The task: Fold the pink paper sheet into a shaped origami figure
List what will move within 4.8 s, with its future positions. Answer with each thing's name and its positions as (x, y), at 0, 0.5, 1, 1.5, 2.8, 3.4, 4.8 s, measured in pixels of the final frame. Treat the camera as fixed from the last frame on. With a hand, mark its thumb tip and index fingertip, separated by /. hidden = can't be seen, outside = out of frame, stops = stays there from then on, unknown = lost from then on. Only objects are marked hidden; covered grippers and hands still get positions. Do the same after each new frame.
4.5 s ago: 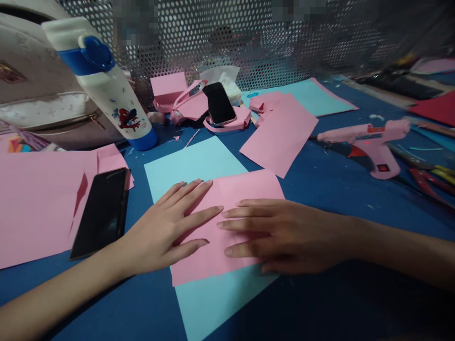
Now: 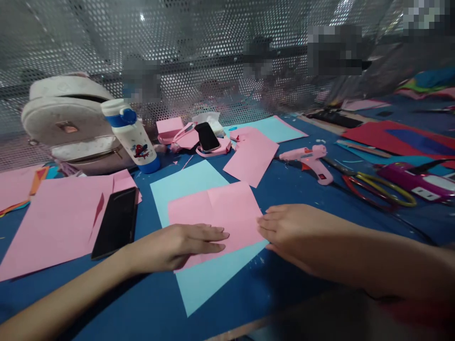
left hand: (199, 246)/(233, 251) (199, 254)/(222, 250) (208, 250)/(222, 235) (208, 257)/(227, 245) (206, 257)/(228, 248) stops

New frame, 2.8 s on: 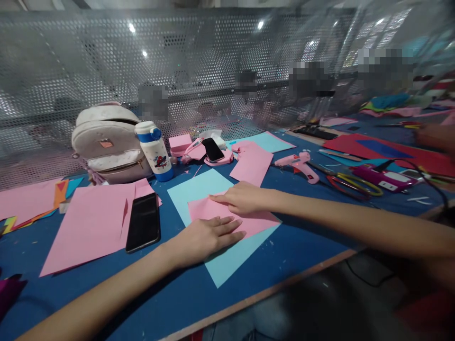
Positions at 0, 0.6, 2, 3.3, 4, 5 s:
folded pink paper sheet: (232, 218) (233, 216) (233, 214) (233, 212) (252, 201) (264, 231)
left hand: (227, 242)/(244, 233) (228, 240)/(244, 233) (228, 242)/(246, 234) (227, 234)/(236, 224) (235, 197)/(249, 187) (216, 224)/(229, 201)
right hand: (227, 203)/(209, 196) (207, 206)/(185, 204) (259, 195)/(242, 184) (270, 230)/(253, 218) (272, 182)/(268, 188) (227, 193)/(219, 195)

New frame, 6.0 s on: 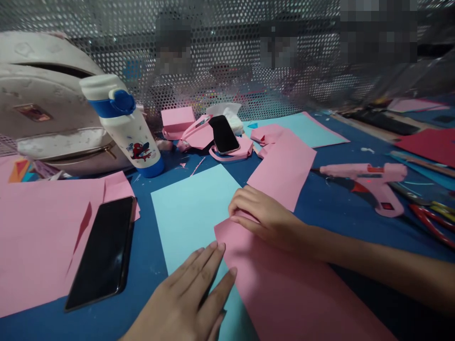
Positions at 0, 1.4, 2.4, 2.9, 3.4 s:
folded pink paper sheet: (288, 284) (292, 290) (296, 295) stops
left hand: (215, 296)/(235, 270) (212, 318)/(253, 307) outside/(265, 330) outside/(265, 332) outside/(265, 333)
right hand: (232, 214)/(234, 219) (227, 221)/(218, 223) (232, 245)/(214, 226) (285, 247)/(264, 217) (295, 244)/(277, 210)

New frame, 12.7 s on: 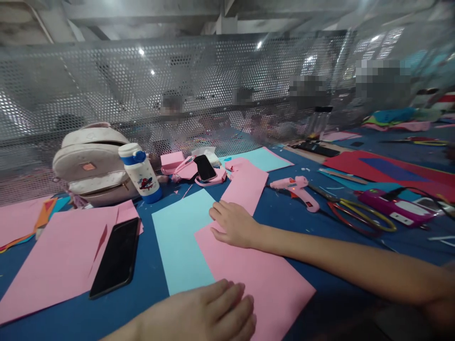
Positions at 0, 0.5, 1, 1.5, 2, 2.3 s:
folded pink paper sheet: (249, 270) (250, 269) (242, 262) (204, 249) (200, 203) (192, 205)
left hand: (241, 334)/(255, 317) (248, 317)/(259, 298) (211, 267)/(231, 261) (193, 232)/(191, 238) (198, 234)/(199, 223) (193, 219)/(197, 216)
right hand: (211, 228)/(215, 221) (215, 224)/(216, 221) (219, 215)/(214, 214) (215, 207)/(213, 197) (227, 189)/(225, 188) (222, 197)/(218, 191)

